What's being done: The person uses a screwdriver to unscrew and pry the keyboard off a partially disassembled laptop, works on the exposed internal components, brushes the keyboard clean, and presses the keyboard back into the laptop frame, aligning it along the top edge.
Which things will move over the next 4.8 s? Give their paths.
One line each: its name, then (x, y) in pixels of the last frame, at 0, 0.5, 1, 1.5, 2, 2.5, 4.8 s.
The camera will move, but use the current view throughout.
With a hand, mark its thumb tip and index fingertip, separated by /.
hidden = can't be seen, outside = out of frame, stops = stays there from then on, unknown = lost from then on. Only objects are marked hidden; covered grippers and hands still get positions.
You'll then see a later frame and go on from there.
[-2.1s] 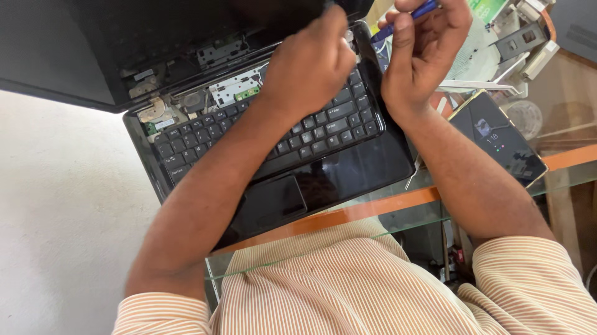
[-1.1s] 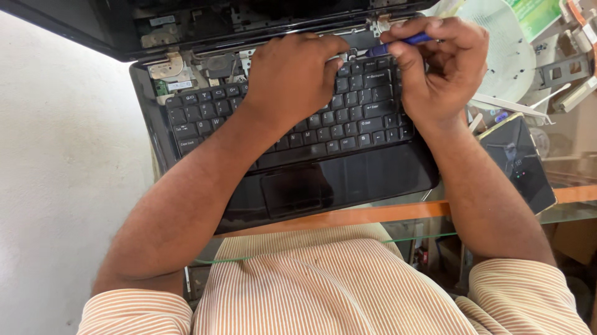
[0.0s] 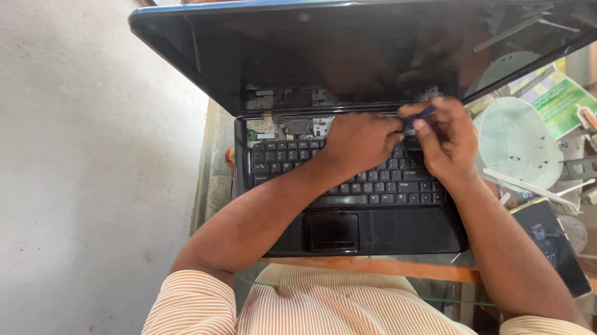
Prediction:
left hand: (402, 137)/(397, 133) (400, 138)/(395, 132) (389, 130)/(398, 129) (391, 132)/(395, 126) (393, 131)/(394, 131) (394, 133)/(396, 132) (320, 169)/(321, 166)
right hand: (414, 124)/(428, 106) (422, 116)/(442, 96) (427, 114)/(434, 102) (421, 118)/(440, 104) (417, 118)/(434, 100) (426, 114)/(446, 95) unknown

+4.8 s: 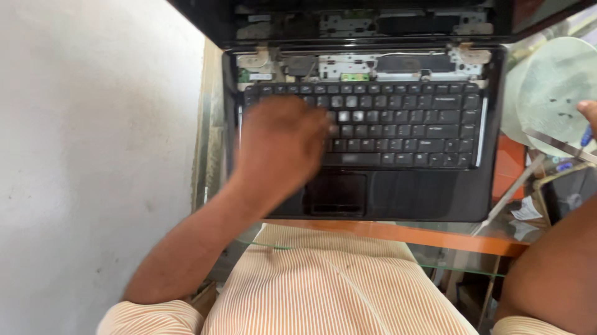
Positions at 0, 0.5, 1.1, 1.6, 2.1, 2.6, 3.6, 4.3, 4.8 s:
left hand: (323, 124)/(323, 120) (233, 102)/(237, 83) (265, 85)/(260, 86) (263, 82)/(262, 85) (261, 81)/(262, 84) (255, 85)/(257, 89) (271, 85)/(268, 89) stops

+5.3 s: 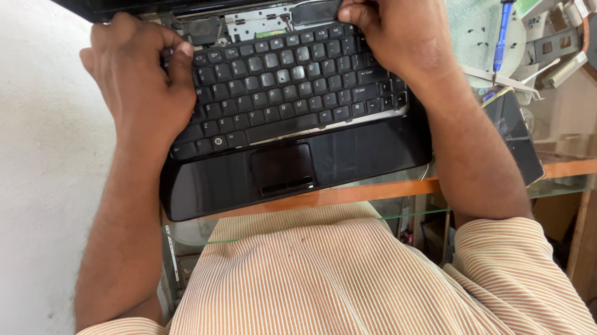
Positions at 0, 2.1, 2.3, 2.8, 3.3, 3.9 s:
black laptop keyboard: (285, 87) (308, 92) (298, 100) (295, 110) (295, 107) (291, 113)
left hand: (179, 55)/(179, 59) (235, 145)/(227, 56) (230, 145)/(229, 55) (230, 142)/(215, 38) (229, 142)/(215, 34) (224, 147)/(209, 40)

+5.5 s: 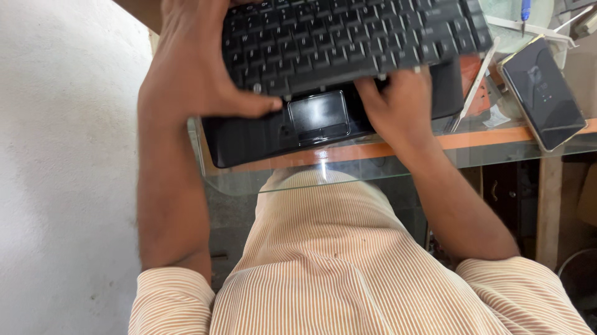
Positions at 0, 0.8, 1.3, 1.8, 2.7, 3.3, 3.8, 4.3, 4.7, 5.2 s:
black laptop keyboard: (350, 37) (590, 71) (540, 10) (545, 2) stops
left hand: (272, 104)/outside (381, 199)/(373, 160) (240, 100)/(215, 84) (250, 64)/(236, 58) (271, 64)/(237, 37) (253, 53)/(212, 27) (215, 72)/(164, 38) (195, 42)/(159, 18) (164, 17)/(157, 14) (156, 32)/(156, 23)
right hand: (362, 73)/(364, 67) outside (498, 10)/(489, 7) (403, 23)/(415, 0) (285, 77)/(285, 48) (287, 80)/(285, 52) (314, 68)/(323, 50) (288, 103)/(279, 78) (291, 112)/(281, 89) (396, 183)/(419, 153)

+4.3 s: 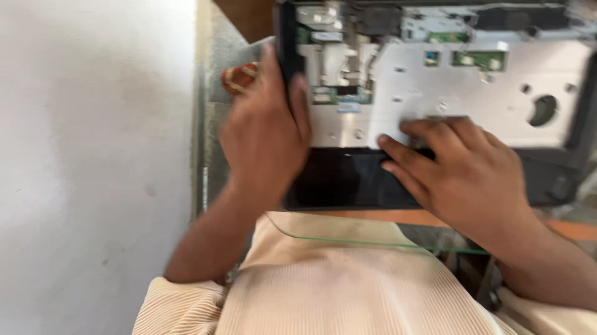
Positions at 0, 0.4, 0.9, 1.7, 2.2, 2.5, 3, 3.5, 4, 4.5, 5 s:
left hand: (301, 81)/(265, 43) (268, 38)/(258, 30) (251, 49)/(251, 36) (280, 27)/(273, 14) (270, 29)/(264, 22) (280, 26)/(277, 12) (288, 30)/(276, 6) (305, 103)/(287, 67) (469, 208)/(437, 139) (470, 186)/(450, 132) (470, 162)/(463, 112)
right hand: (387, 170)/(386, 141) (393, 186)/(389, 159) (473, 272)/(507, 247) (486, 229)/(525, 196) (476, 218)/(511, 176) (487, 212)/(525, 171) (485, 209)/(529, 167) (451, 214)/(476, 159) (453, 214)/(479, 161) (448, 215)/(502, 154) (451, 213)/(502, 155)

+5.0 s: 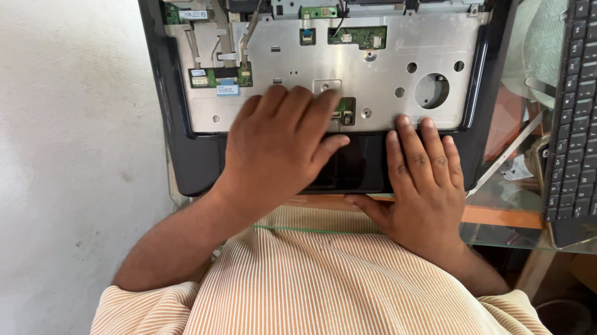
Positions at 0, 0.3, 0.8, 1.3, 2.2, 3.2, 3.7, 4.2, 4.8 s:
black laptop keyboard: (576, 126) (576, 126) (576, 126) (576, 126) (584, 74) hidden hidden outside (580, 161)
left hand: (351, 142)/(332, 89) (342, 144)/(315, 115) (342, 142)/(314, 117) (315, 125)/(305, 114) (319, 143)/(292, 132) (345, 168)/(318, 159) (330, 148)/(338, 126) (319, 57)/(334, 18) (321, 68)/(326, 26)
right hand: (348, 194)/(395, 135) (347, 195)/(395, 136) (345, 199)/(395, 137) (343, 189)/(376, 142) (515, 132)/outside outside unknown

